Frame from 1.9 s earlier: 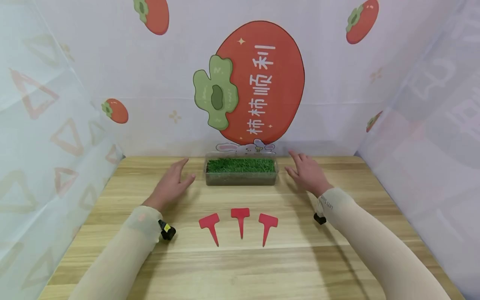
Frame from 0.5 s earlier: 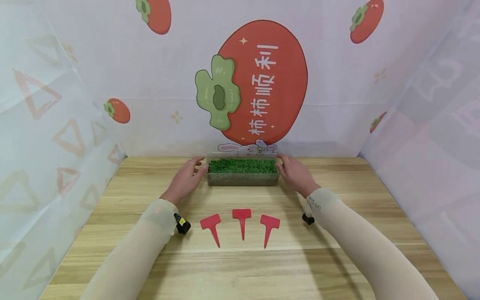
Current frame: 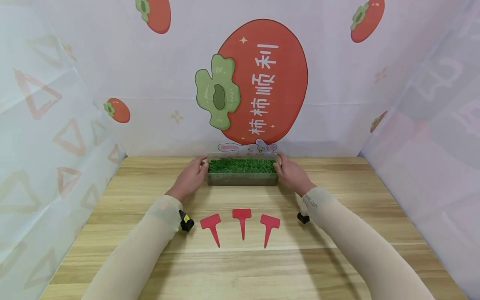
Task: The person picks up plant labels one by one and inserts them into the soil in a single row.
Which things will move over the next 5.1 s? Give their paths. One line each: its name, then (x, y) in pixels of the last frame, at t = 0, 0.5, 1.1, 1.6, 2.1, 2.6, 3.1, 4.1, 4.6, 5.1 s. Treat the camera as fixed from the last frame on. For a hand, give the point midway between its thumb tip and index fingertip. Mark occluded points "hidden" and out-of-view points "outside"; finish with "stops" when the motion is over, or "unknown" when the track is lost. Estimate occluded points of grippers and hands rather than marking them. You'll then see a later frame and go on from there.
clear rectangular planter with green grass: (242, 169) (242, 169) (242, 169) (242, 172) (241, 174) (241, 176) stops
left hand: (204, 159) (205, 160) (205, 159) (204, 161) (204, 164) (203, 166) stops
right hand: (272, 159) (273, 159) (273, 158) (272, 159) (272, 161) (272, 162) (273, 163) (273, 166) (273, 166) (267, 169)

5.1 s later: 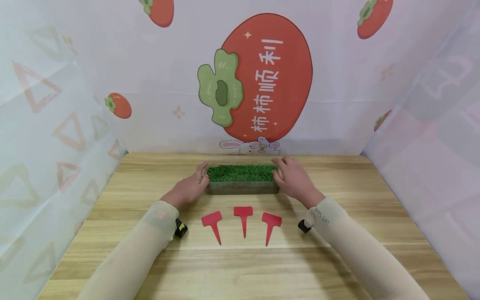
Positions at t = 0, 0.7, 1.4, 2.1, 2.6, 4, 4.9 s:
red T-shaped plant label: (271, 224) (271, 224) (271, 224) (269, 223) (269, 222) (273, 218) (269, 193)
right hand: (269, 167) (255, 185) (258, 216) (262, 225) (262, 225) (266, 212) (264, 190)

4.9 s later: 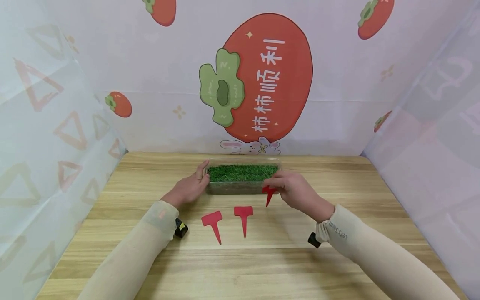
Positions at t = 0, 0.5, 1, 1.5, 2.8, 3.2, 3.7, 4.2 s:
red T-shaped plant label: (270, 193) (265, 173) (268, 165) stops
right hand: (265, 190) (262, 168) (263, 161) stops

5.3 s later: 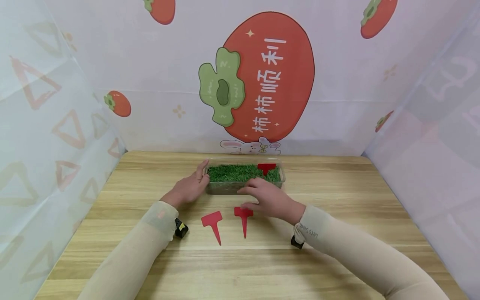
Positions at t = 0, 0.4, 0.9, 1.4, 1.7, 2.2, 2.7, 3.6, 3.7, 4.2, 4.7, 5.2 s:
red T-shaped plant label: (244, 217) (244, 217) (243, 218) (242, 218) (242, 218) (242, 219) (241, 219) (242, 211) (242, 209) (242, 190) (242, 177) (246, 165)
right hand: (237, 202) (234, 213) (234, 227) (233, 228) (232, 225) (232, 226) (233, 217) (238, 204) (238, 202) (238, 187) (239, 172) (242, 162)

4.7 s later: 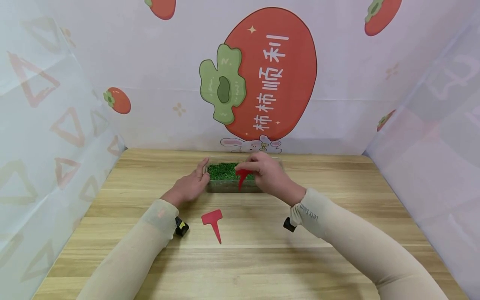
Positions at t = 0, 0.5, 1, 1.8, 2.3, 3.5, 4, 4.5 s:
red T-shaped plant label: (243, 176) (247, 164) (248, 163) (246, 164) (245, 167) stops
right hand: (239, 171) (243, 160) (243, 160) (240, 162) stops

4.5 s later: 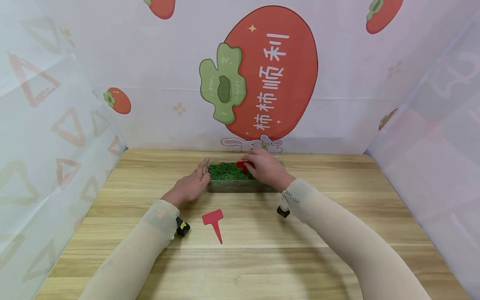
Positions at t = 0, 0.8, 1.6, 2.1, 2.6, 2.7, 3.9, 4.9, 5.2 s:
right hand: (239, 165) (233, 170) (213, 199) (206, 228) (205, 235) (205, 235) (205, 234) (206, 218) (209, 216)

